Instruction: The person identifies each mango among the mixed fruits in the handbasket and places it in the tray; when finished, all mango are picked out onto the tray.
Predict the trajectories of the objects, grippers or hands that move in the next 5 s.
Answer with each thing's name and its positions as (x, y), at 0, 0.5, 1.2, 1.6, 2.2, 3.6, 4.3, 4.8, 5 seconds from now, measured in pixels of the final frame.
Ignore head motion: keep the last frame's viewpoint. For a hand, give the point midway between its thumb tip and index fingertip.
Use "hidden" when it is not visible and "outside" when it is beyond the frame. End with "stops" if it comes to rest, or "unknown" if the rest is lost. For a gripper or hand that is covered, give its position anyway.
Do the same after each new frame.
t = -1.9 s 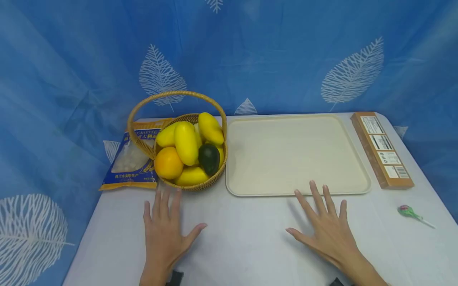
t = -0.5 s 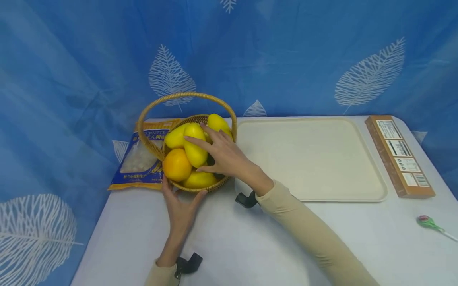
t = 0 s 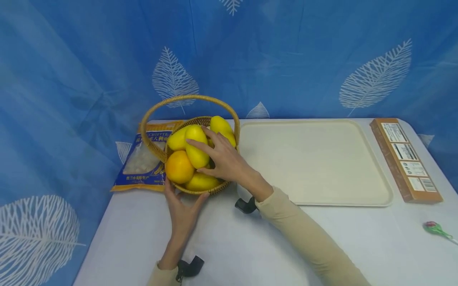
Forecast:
yellow mango: (197, 146) (208, 147) (259, 123) (257, 135) (256, 136) (248, 140) stops
right hand: (194, 156) (208, 161) (258, 127) (259, 139) (256, 141) (204, 147) (199, 155) stops

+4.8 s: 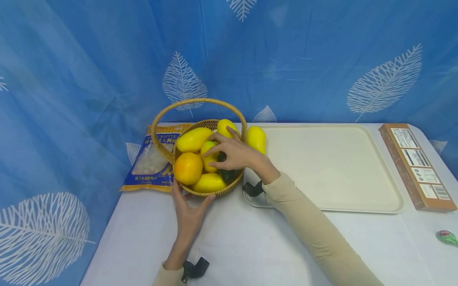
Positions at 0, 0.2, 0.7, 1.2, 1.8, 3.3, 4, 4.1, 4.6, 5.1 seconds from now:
yellow mango: (210, 156) (210, 154) (218, 145) (221, 150) (250, 143) (269, 177) (280, 178) stops
right hand: (207, 162) (208, 160) (215, 150) (223, 154) (256, 145) (268, 173) (223, 157) (218, 154) (213, 150) (213, 145)

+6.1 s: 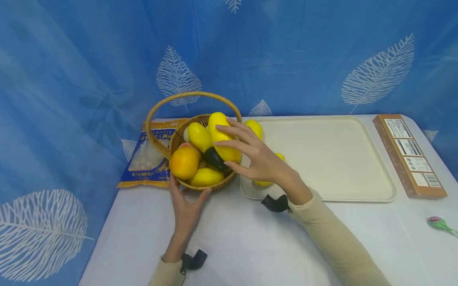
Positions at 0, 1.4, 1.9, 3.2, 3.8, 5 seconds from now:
yellow mango: (223, 137) (280, 133) (278, 133) (272, 133) stops
yellow mango: (200, 137) (200, 137) (200, 137) (200, 137) (201, 137) (199, 127)
right hand: (221, 154) (276, 137) (275, 140) (244, 145) (204, 144) (197, 138)

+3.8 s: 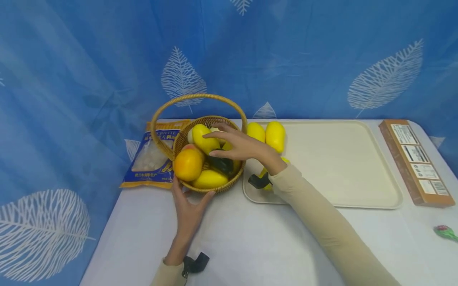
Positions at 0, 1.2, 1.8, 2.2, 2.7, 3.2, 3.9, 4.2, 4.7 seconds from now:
yellow mango: (205, 139) (204, 129) (222, 141) (250, 136) (297, 111) (303, 130) (299, 135) stops
right hand: (209, 146) (201, 139) (218, 151) (248, 148) (293, 121) (300, 133) (296, 135) (296, 135) (286, 129)

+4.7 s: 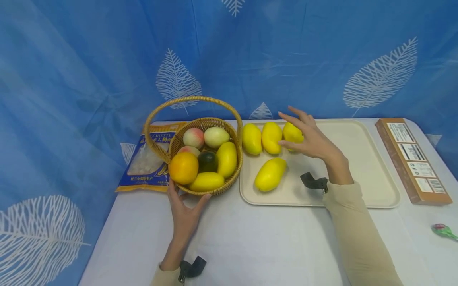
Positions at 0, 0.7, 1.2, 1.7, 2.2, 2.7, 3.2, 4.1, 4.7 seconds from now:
yellow mango: (207, 181) (207, 181) (207, 181) (206, 181) (206, 181) (205, 181) (209, 178) (222, 168) (220, 173)
right hand: (282, 129) (232, 171) (218, 189) (210, 193) (208, 195) (206, 196) (211, 186) (229, 176) (224, 179)

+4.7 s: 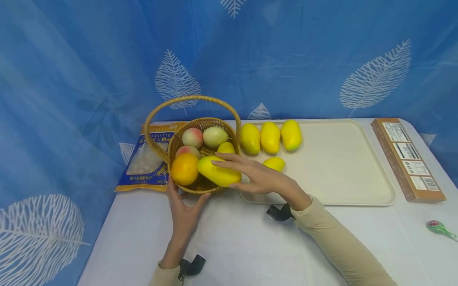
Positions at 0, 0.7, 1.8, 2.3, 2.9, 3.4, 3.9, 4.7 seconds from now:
yellow mango: (219, 172) (249, 141) (317, 133) stops
right hand: (223, 177) (256, 152) (319, 135) (319, 134) (318, 134) (314, 125) (280, 138) (223, 163)

